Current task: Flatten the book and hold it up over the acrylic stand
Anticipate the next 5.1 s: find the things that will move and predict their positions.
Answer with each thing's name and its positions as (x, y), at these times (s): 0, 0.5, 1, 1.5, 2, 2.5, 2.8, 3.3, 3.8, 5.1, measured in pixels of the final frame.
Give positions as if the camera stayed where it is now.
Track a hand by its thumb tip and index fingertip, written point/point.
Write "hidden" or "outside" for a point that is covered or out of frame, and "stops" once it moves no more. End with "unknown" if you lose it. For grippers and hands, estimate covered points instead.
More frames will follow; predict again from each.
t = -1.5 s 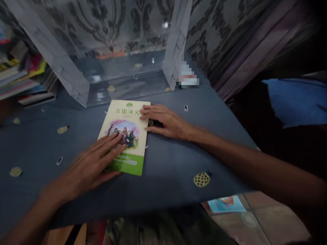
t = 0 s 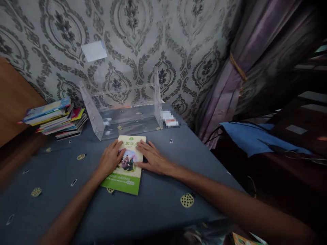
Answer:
cream and green illustrated book: (126, 163) (127, 162) (128, 163) (127, 162) (126, 161) (123, 157) (123, 157) (123, 151) (130, 130) (129, 113)
left hand: (123, 149)/(123, 142) (122, 149)/(122, 142) (122, 149)/(122, 143) (121, 147)/(120, 141) (120, 145)/(119, 143) (113, 145)/(113, 141) (114, 144)/(114, 142) (108, 137)/(108, 136) (111, 122)/(118, 123) (109, 109)/(116, 109)
right hand: (134, 166)/(135, 148) (136, 163)/(138, 143) (136, 186)/(132, 151) (137, 191)/(130, 153) (136, 182)/(134, 149) (134, 168)/(137, 143) (133, 167)/(136, 142) (138, 150)/(136, 139) (143, 132)/(142, 122) (145, 110)/(141, 107)

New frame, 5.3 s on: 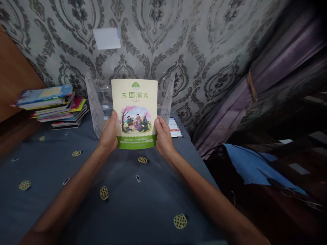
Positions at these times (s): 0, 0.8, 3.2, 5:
cream and green illustrated book: (135, 116) (131, 123) (160, 32) (155, 57)
right hand: (155, 118)/(149, 114) (150, 121)/(143, 119) (194, 8)/(187, 9) unknown

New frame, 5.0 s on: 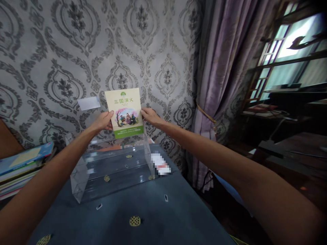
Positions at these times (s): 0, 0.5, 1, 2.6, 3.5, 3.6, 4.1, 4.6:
left hand: (116, 112)/(116, 118) (118, 114)/(117, 121) (118, 114)/(118, 121) (115, 111)/(116, 117) (112, 112)/(114, 118) (112, 114)/(114, 119) (115, 118)/(114, 118) (116, 119)/(117, 119)

